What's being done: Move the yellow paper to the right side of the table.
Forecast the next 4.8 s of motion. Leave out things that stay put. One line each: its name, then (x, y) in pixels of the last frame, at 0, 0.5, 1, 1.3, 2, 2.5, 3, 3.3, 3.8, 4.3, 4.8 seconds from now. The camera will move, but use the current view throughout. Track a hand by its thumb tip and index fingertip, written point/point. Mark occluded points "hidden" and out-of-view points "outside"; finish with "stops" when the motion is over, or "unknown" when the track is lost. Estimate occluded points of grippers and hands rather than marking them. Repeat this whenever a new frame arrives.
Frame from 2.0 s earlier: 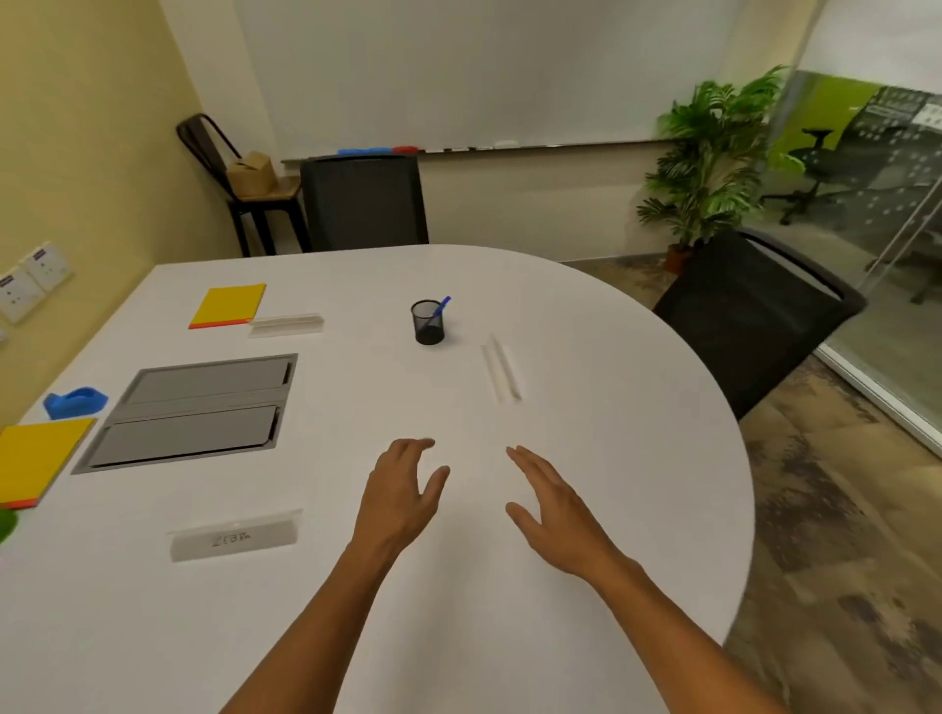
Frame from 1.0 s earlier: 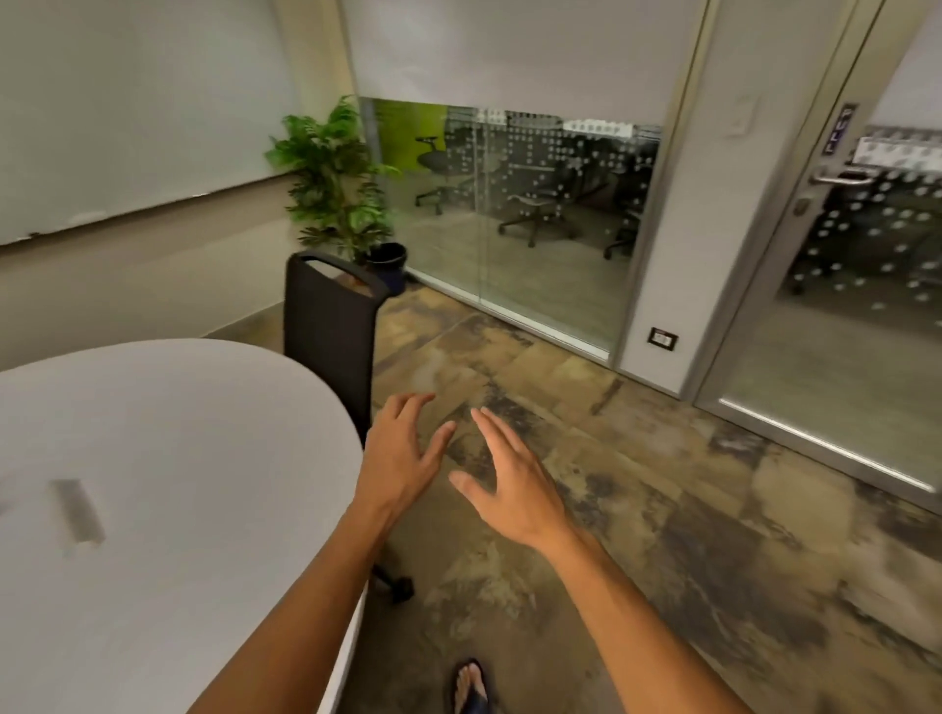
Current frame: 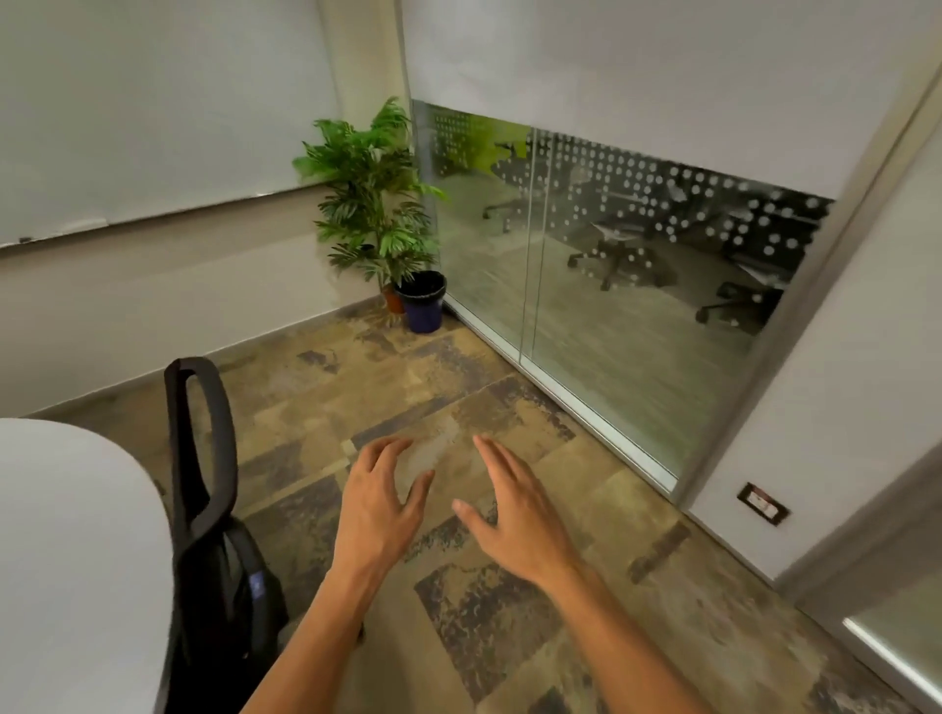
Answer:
left hand: (431, 468)/(413, 439) (385, 334)/(361, 321) (347, 278)/(311, 270) (322, 253)/(281, 249) (163, 268)/(117, 275) (41, 296)/outside outside outside outside outside outside
right hand: (453, 496)/(479, 428) (412, 347)/(422, 308) (364, 274)/(368, 251) (344, 246)/(338, 223) (186, 262)/(167, 242) (55, 278)/(20, 271) outside outside outside outside outside

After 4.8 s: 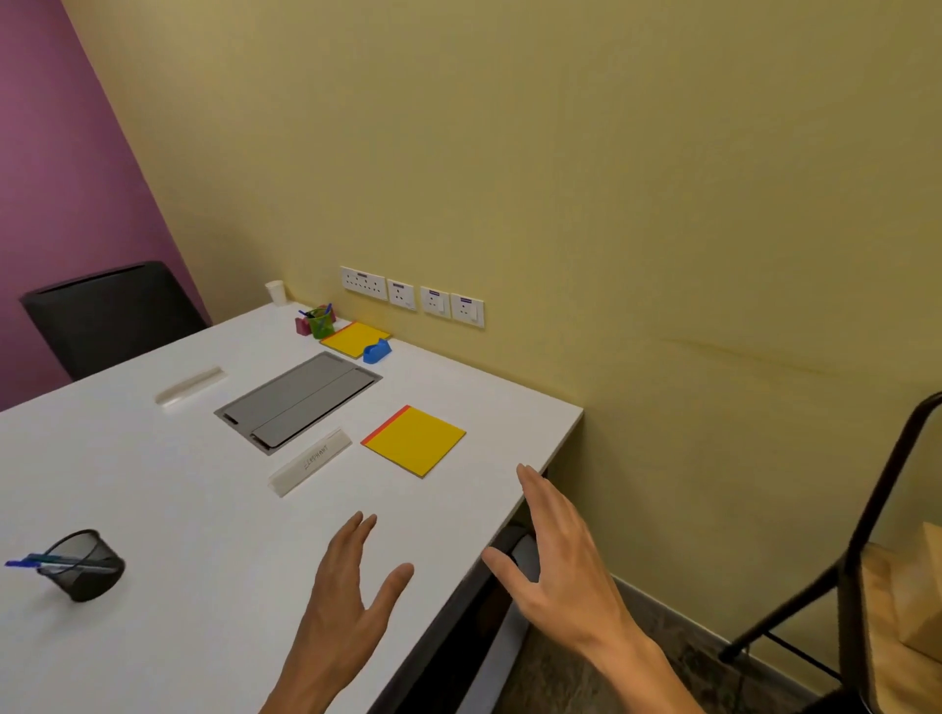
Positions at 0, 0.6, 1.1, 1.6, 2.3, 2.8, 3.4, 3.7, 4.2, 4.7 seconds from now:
yellow notepad with red top strip: (414, 440) (414, 440) (414, 440) (414, 440) (416, 438) (426, 438) (411, 406) (401, 378) (361, 332) (355, 335)
left hand: (409, 558)/(374, 509) (447, 456)/(407, 442) (492, 386)/(441, 396) (451, 389)/(412, 408) (407, 430)/(376, 449) (402, 431)/(385, 454) (373, 408)/(379, 413) (378, 394)/(364, 411) (390, 405)/(362, 412) (389, 403)/(363, 413)
right hand: (488, 546)/(523, 460) (493, 436)/(498, 393) (514, 365)/(499, 344) (461, 381)/(447, 372) (423, 424)/(425, 407) (426, 416)/(431, 417) (434, 396)/(428, 396) (421, 361)/(418, 361) (381, 319)/(372, 315) (369, 323)/(365, 323)

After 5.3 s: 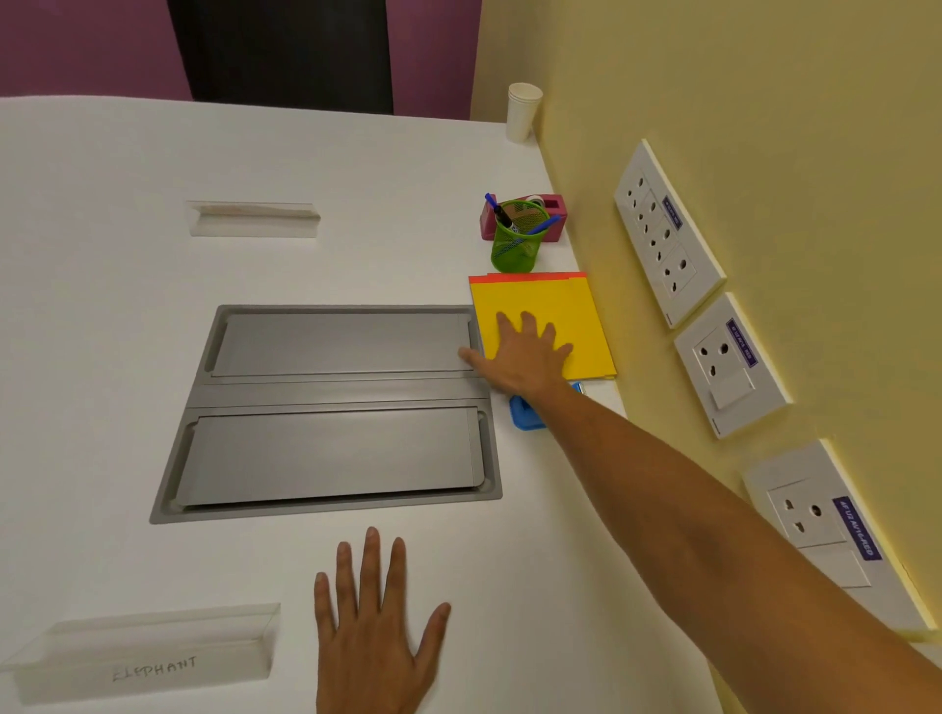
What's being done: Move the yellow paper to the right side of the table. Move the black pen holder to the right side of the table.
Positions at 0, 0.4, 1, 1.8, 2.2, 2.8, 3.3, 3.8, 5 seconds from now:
black mesh pen holder with pens: outside outside outside outside outside outside outside outside (580, 491)
left hand: (445, 605)/(397, 550) (446, 603)/(398, 534) (447, 607)/(399, 548) outside outside outside outside outside outside/(336, 705)
right hand: (467, 353)/(507, 319) (487, 346)/(524, 322) (417, 439)/(453, 380) (110, 702)/(155, 566) outside outside outside outside (548, 504)/(623, 454)

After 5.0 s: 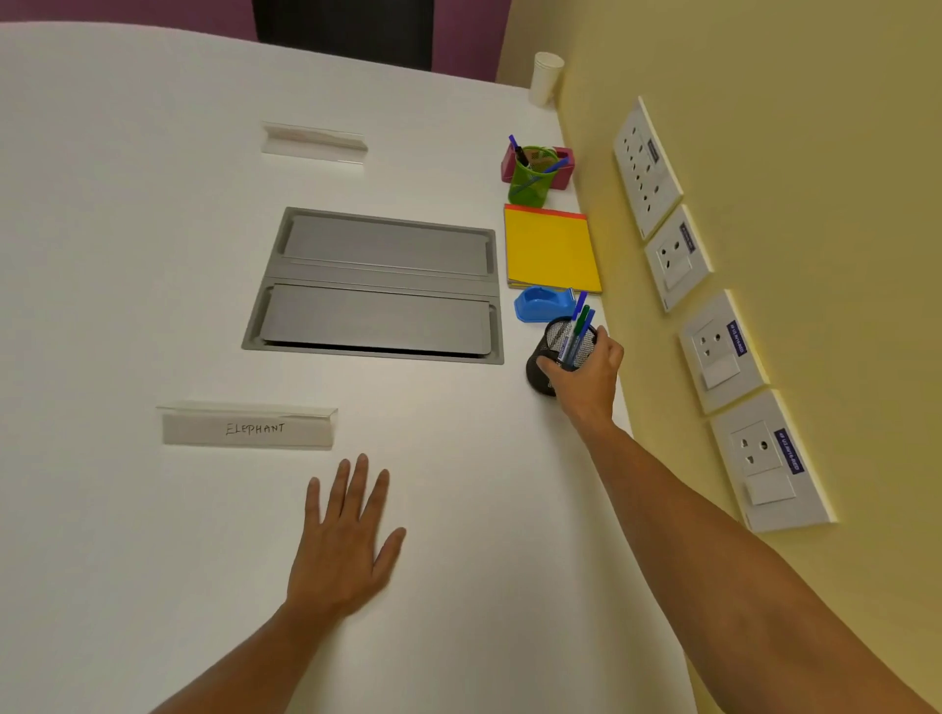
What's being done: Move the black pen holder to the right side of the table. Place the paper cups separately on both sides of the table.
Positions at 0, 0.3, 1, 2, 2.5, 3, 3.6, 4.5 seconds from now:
right hand: (539, 359)/(598, 331) (545, 357)/(604, 333) (466, 424)/(528, 380) unknown

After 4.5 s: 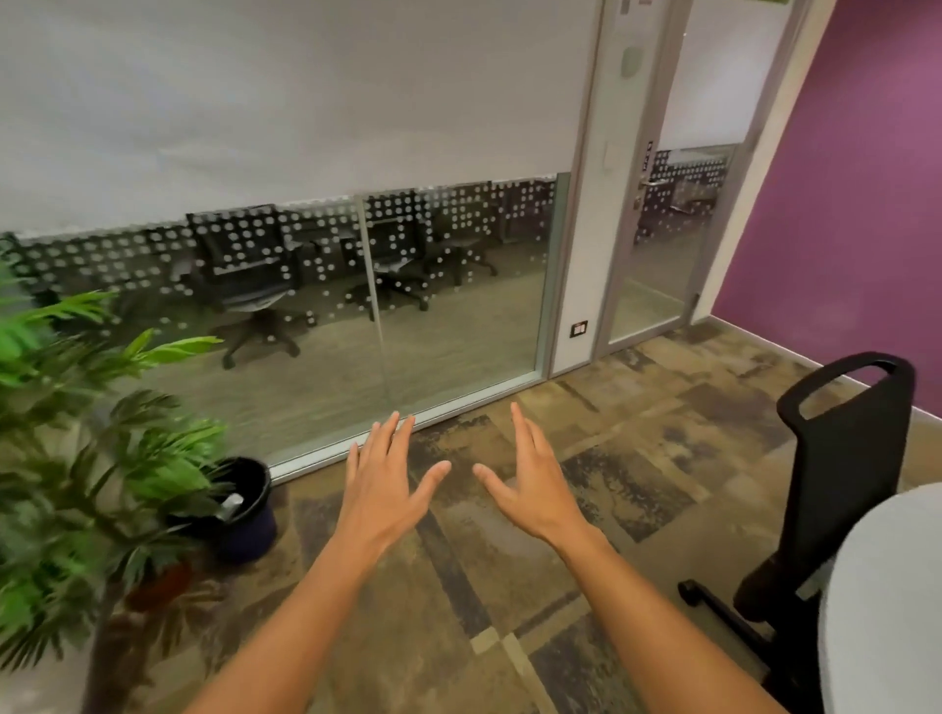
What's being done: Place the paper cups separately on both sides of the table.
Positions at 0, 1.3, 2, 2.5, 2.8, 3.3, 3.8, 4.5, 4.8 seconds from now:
left hand: (444, 459)/(407, 413) (643, 258)/(630, 254) (779, 255)/(773, 250) (902, 254)/(901, 251) outside outside outside outside outside
right hand: (475, 463)/(516, 398) (660, 266)/(692, 258) (793, 259)/(828, 255) (916, 264)/outside outside outside outside outside outside

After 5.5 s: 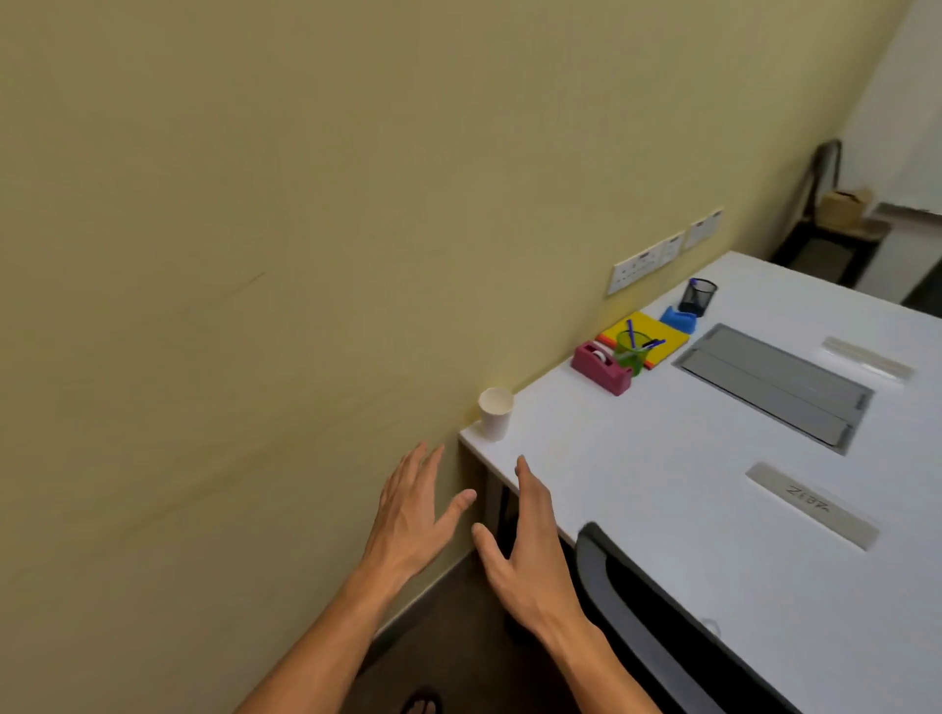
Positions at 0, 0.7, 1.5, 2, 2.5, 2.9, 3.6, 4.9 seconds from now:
stack of white paper cups: (496, 412) (522, 404) (559, 391) (712, 469) outside outside outside outside
left hand: (471, 495)/(434, 446) (519, 419)/(502, 383) (575, 401)/(566, 366) (754, 488)/(752, 431) outside outside outside outside
right hand: (478, 531)/(525, 461) (502, 425)/(542, 396) (541, 408)/(587, 383) (672, 488)/(746, 445) outside outside outside outside

